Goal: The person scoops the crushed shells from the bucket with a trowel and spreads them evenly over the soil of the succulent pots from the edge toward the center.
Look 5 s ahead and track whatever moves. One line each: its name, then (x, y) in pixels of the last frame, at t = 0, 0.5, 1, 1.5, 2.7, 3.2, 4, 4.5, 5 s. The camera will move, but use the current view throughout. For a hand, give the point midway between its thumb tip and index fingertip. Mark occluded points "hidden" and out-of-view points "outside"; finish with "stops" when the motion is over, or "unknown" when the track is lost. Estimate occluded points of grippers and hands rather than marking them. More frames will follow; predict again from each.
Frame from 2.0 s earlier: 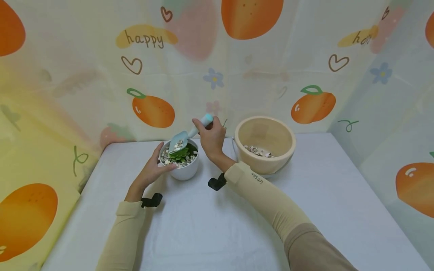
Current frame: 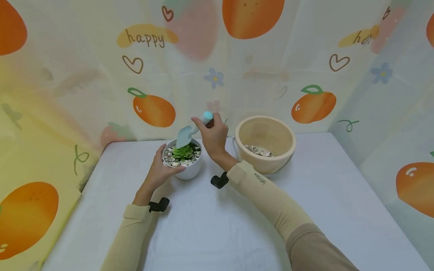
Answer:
light blue trowel: (194, 130) (203, 126) (210, 125) (215, 120) (244, 116) (258, 116) (273, 125) (268, 135) (267, 137)
left hand: (172, 155) (171, 155) (171, 155) (170, 154) (191, 137) (203, 137) (227, 142) (230, 144) (238, 142)
right hand: (194, 120) (207, 113) (215, 110) (223, 103) (256, 100) (271, 100) (279, 109) (264, 120) (259, 127)

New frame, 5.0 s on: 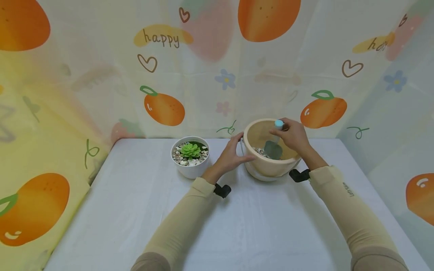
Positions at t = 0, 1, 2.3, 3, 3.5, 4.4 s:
light blue trowel: (276, 140) (265, 142) (272, 141) (277, 137) (285, 135) (288, 133)
right hand: (269, 129) (258, 134) (275, 125) (286, 119) (298, 116) (302, 114)

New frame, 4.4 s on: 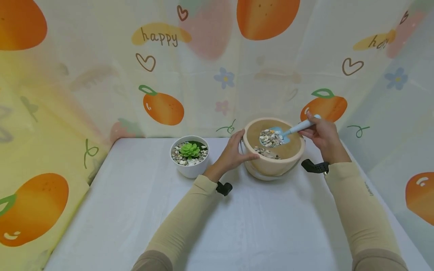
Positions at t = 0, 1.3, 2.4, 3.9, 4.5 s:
light blue trowel: (288, 132) (286, 131) (270, 129) (228, 130) (215, 133)
left hand: (247, 142) (244, 142) (225, 142) (182, 141) (179, 147)
right hand: (302, 113) (303, 112) (286, 112) (244, 116) (228, 118)

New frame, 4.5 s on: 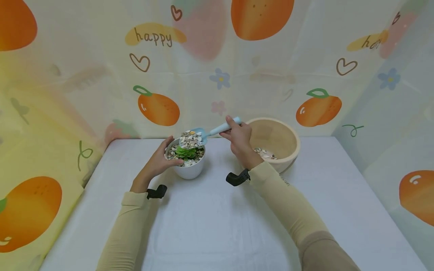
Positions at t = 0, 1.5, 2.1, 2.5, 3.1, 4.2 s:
light blue trowel: (210, 133) (203, 136) stops
left hand: (175, 148) (175, 153) (174, 155) stops
right hand: (224, 119) (212, 122) (210, 123) stops

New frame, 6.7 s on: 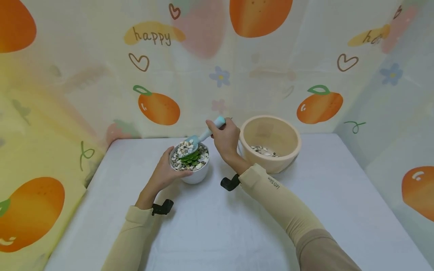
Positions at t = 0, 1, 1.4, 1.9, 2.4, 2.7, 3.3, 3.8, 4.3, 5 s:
light blue trowel: (201, 138) (205, 136) (203, 137) (205, 133) (204, 135) (204, 133) (203, 135) (207, 133) stops
right hand: (207, 123) (212, 121) (208, 123) (211, 121) (210, 122) (210, 120) (208, 122) (212, 121) (216, 119) (209, 121)

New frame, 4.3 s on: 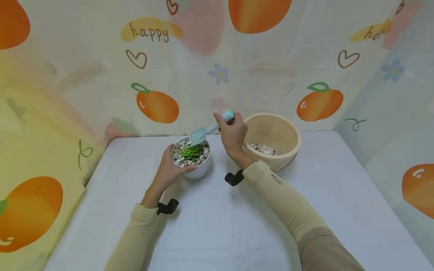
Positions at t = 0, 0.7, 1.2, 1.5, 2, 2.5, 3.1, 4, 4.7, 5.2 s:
light blue trowel: (210, 129) (207, 130) (212, 124) (220, 120) (237, 113) (257, 108) (277, 114) (272, 131) (271, 134) (274, 136)
right hand: (215, 117) (208, 119) (218, 110) (227, 106) (246, 97) (267, 90) (286, 96) (275, 115) (275, 120) (283, 119)

